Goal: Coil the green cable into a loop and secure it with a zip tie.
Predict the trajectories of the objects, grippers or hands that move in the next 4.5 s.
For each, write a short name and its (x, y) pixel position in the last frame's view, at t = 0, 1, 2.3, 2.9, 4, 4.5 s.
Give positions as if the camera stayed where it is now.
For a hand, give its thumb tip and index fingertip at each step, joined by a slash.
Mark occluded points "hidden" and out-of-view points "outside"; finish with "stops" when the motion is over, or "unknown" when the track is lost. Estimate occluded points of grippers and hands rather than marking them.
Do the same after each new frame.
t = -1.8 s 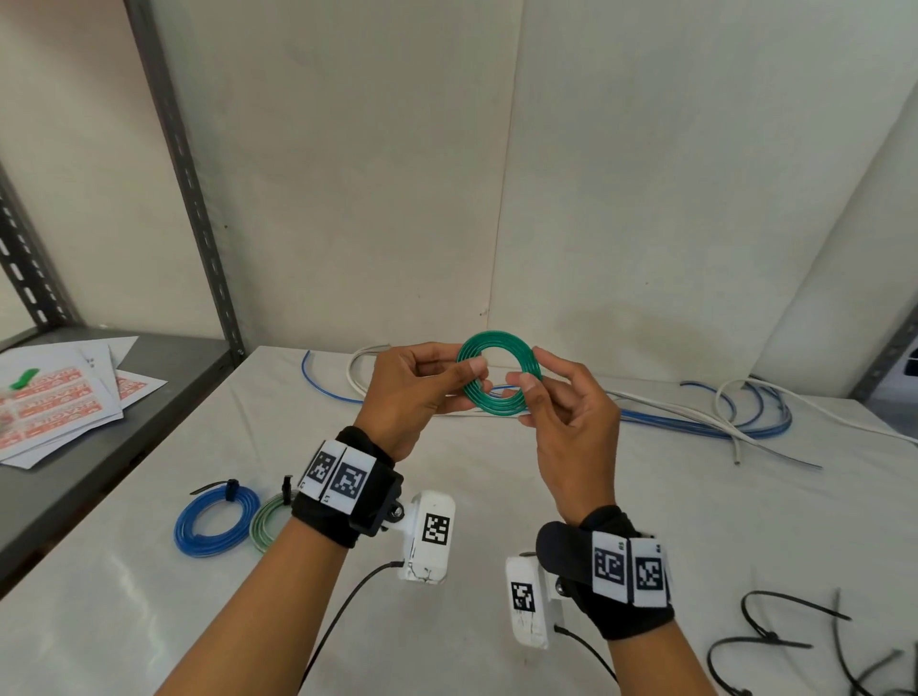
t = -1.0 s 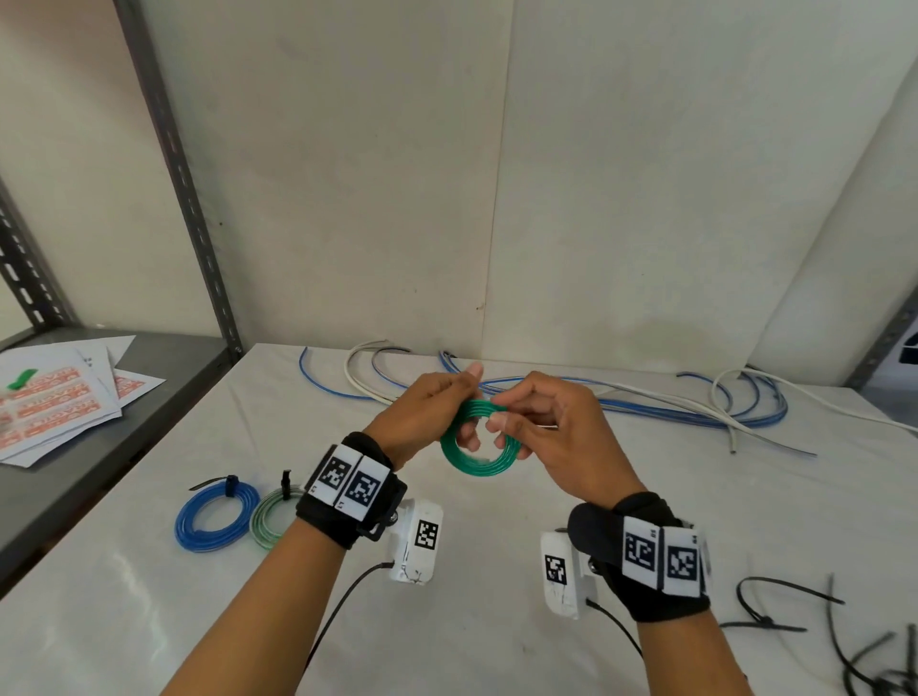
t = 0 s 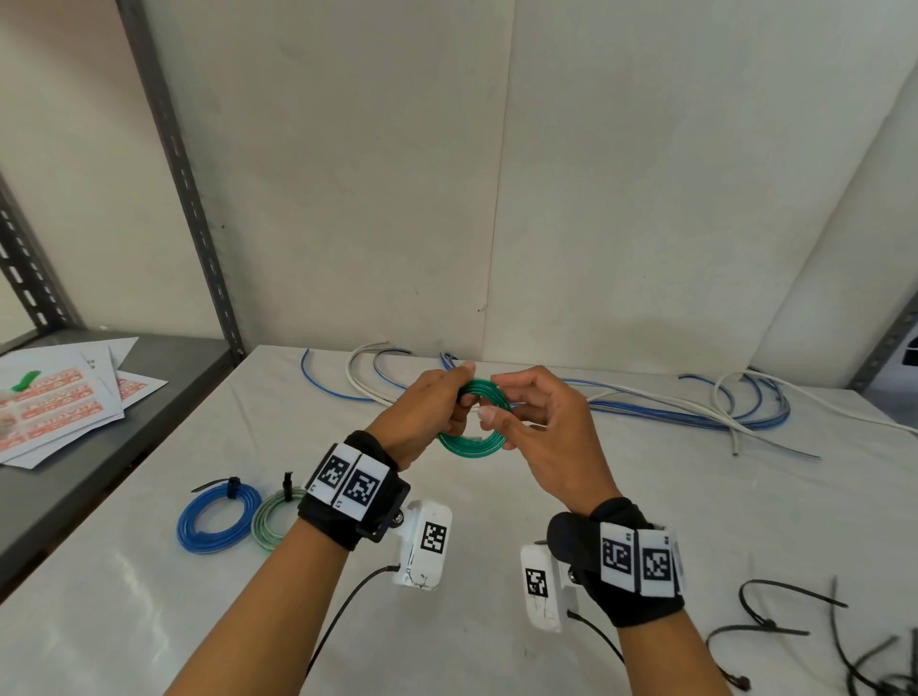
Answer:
green cable coil: (475, 419) (494, 409) (490, 415) (544, 423) (650, 571) (537, 456)
black zip tie: (721, 630) (721, 630) (721, 630) (721, 630) hidden (617, 464)
left hand: (471, 361)/(466, 400) (489, 394)/(505, 386) (487, 362)/(498, 375) (554, 362)/(543, 393) (670, 516)/(662, 542) (530, 409)/(533, 438)
right hand: (487, 407)/(495, 389) (516, 405)/(520, 384) (507, 404)/(515, 392) (561, 405)/(574, 398) (754, 628)/(738, 616) (614, 462)/(607, 452)

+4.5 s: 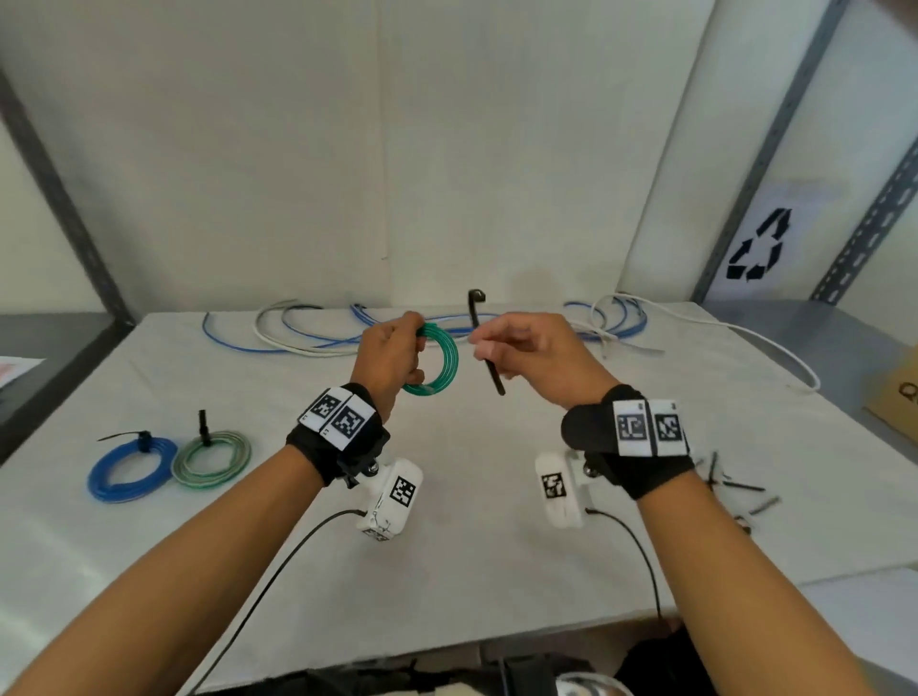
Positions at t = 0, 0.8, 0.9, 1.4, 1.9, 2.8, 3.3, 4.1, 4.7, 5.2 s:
green cable coil: (430, 359) (377, 360) (380, 356) (383, 348) (389, 351) (401, 362) (407, 382) (391, 394) (389, 373) (384, 385)
black zip tie: (483, 342) (391, 315) (397, 312) (409, 331) (400, 338) (422, 343) (418, 353) (391, 355) (392, 335) (395, 339)
left hand: (422, 322)/(425, 342) (362, 313)/(364, 313) (365, 313)/(371, 314) (374, 307)/(379, 324) (388, 313)/(395, 323) (413, 328)/(421, 336) (409, 341)/(413, 359) (396, 342)/(370, 355) (387, 318)/(367, 336) (391, 322)/(391, 340)
right hand: (489, 350)/(482, 341) (390, 318)/(387, 342) (395, 319)/(392, 335) (423, 317)/(401, 335) (405, 341)/(396, 367) (438, 321)/(420, 348) (442, 330)/(436, 335) (409, 349)/(408, 347) (409, 339)/(399, 339) (413, 347)/(415, 352)

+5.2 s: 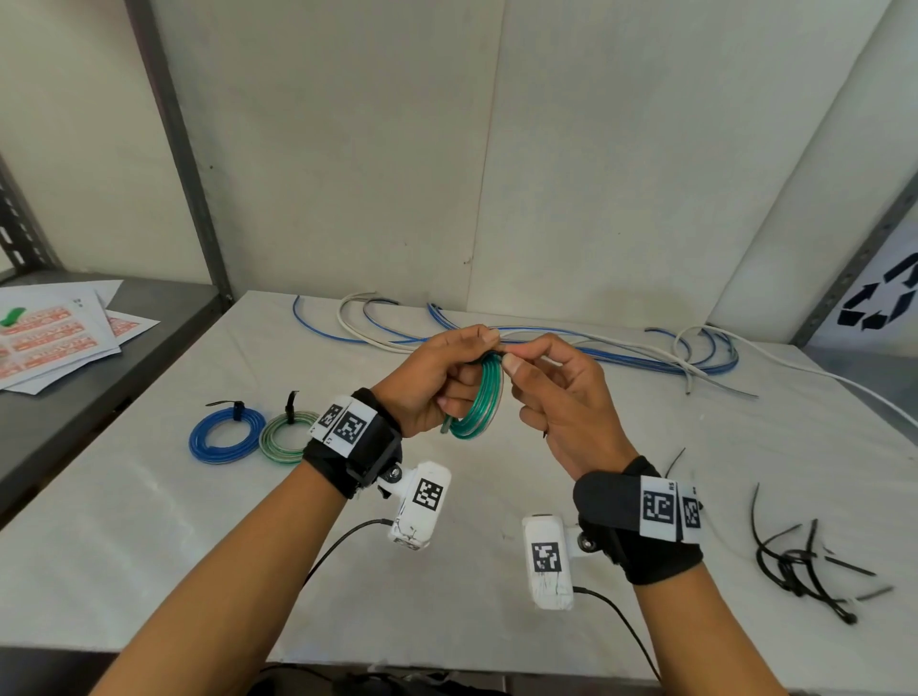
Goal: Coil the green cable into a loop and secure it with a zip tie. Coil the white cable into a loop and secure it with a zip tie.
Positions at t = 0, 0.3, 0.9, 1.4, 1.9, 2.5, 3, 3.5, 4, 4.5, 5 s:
green cable coil: (478, 396) (481, 393) (482, 354) (503, 345) (497, 348) (392, 349) (323, 444) (274, 459) (269, 446) stops
black zip tie: (499, 353) (501, 351) (483, 338) (506, 332) (497, 335) (394, 322) (322, 422) (278, 438) stops
white cable: (571, 333) (571, 333) (571, 333) (571, 333) (571, 333) (571, 333) (571, 333) (571, 333) (571, 333) (571, 333) (458, 317)
left hand: (492, 334)/(491, 353) (490, 332)/(486, 349) (460, 306)/(459, 327) (476, 340)/(482, 332) (475, 346)/(480, 345) (381, 339)/(387, 353) (304, 434)/(315, 429) (259, 449)/(258, 441) (256, 328)/(260, 337) (445, 376)/(438, 343) (436, 341)/(429, 327)
right hand: (511, 363)/(514, 368) (512, 361)/(503, 351) (485, 377)/(496, 355) (521, 363)/(523, 352) (522, 362)/(524, 347) (382, 377)/(380, 362) (337, 427)/(340, 424) (302, 454)/(313, 448) (378, 394)/(385, 390) (487, 361)/(488, 344) (494, 335)/(481, 334)

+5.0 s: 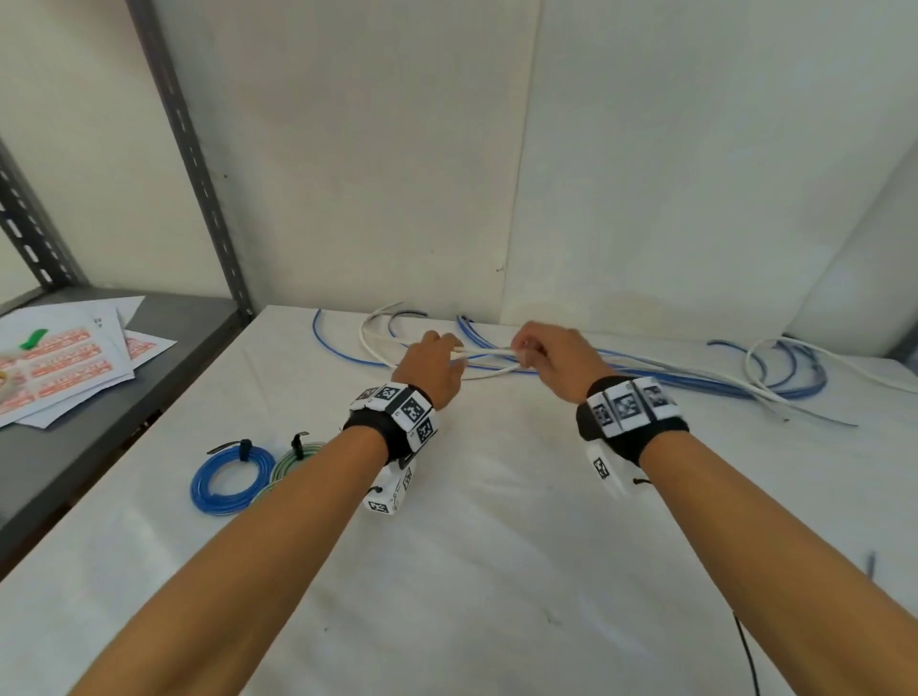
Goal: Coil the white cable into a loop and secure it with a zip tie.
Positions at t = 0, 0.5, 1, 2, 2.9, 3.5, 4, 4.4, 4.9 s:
white cable: (492, 353) (546, 253) (663, 148) (535, 363) (512, 397) (489, 328) (480, 329) (483, 339) (496, 356)
left hand: (466, 366)/(458, 348) (448, 215)/(417, 259) (508, 219)/(490, 265) (489, 272)/(514, 309) (523, 337)/(499, 372) (465, 271)/(466, 317) (446, 290)/(439, 319) (440, 301)/(482, 329) (493, 280)/(478, 338)
right hand: (533, 360)/(518, 359) (635, 333)/(645, 355) (693, 276)/(675, 290) (599, 341)/(581, 318) (524, 358)/(529, 345) (542, 270)/(534, 294) (526, 301)/(519, 291) (516, 317)/(516, 317) (520, 320)/(518, 313)

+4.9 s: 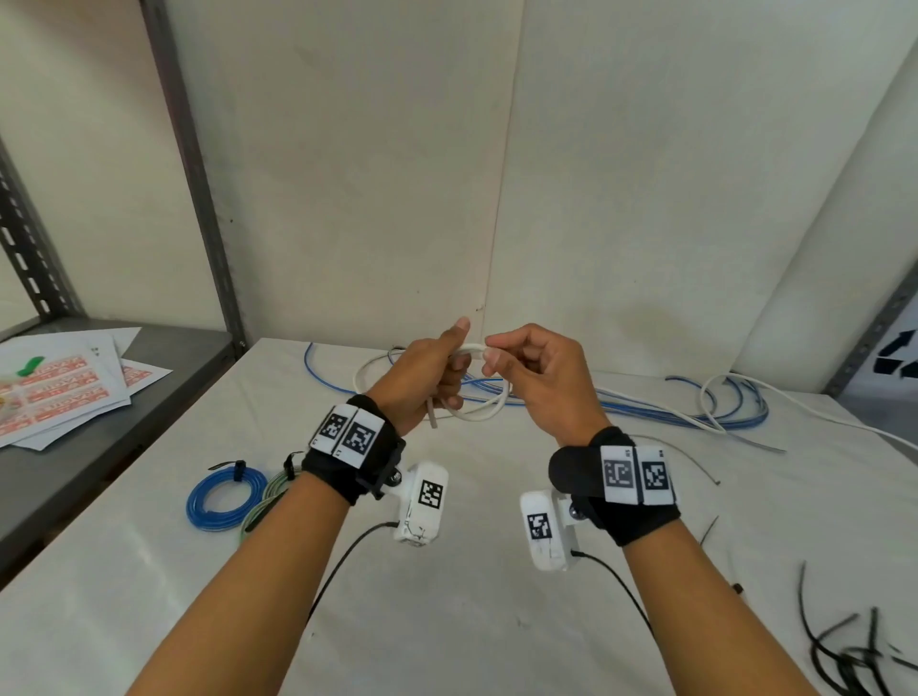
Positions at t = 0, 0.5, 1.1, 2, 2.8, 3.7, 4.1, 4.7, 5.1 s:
white cable: (472, 382) (476, 370) (449, 354) (419, 368) (458, 374) (456, 366) (459, 368) (389, 325) (443, 325)
left hand: (470, 318)/(457, 366) (464, 314)/(446, 358) (426, 311)/(407, 343) (395, 328)/(390, 352) (443, 318)/(436, 362) (441, 311)/(425, 354) (444, 312)/(426, 350) (352, 311)/(350, 326) (424, 301)/(429, 333)
right hand: (492, 352)/(491, 346) (504, 340)/(500, 332) (569, 309)/(563, 315) (530, 358)/(530, 372) (475, 321)/(466, 333) (481, 343)/(481, 346) (478, 342)/(479, 345) (525, 340)/(527, 357) (451, 343)/(477, 371)

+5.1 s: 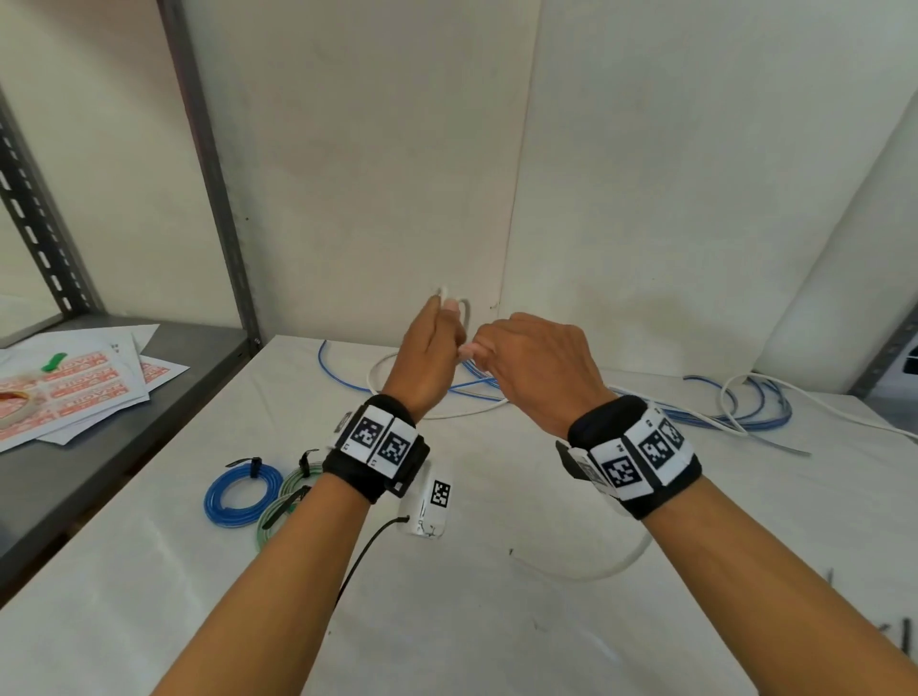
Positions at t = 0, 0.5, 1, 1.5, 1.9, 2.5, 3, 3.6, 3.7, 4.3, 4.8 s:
white cable: (460, 323) (498, 379) (498, 381) (493, 370) (475, 359) (498, 390) (518, 367) (527, 362) (531, 361) (508, 386) (489, 385)
left hand: (441, 299)/(446, 331) (489, 333)/(473, 351) (480, 320)/(468, 355) (476, 326)/(469, 358) (442, 314)/(460, 350) (484, 327)/(473, 371) (492, 324)/(507, 347) (490, 341)/(510, 339) (494, 343)/(510, 325) (490, 334)/(514, 370) (474, 331)/(454, 361)
right hand: (469, 342)/(494, 370) (495, 320)/(501, 327) (497, 317)/(511, 338) (516, 328)/(509, 336) (524, 324)/(522, 330) (513, 335)/(523, 353) (526, 324)/(544, 338) (547, 316)/(562, 330) (553, 315)/(566, 329) (511, 345)/(526, 354) (510, 340)/(502, 348)

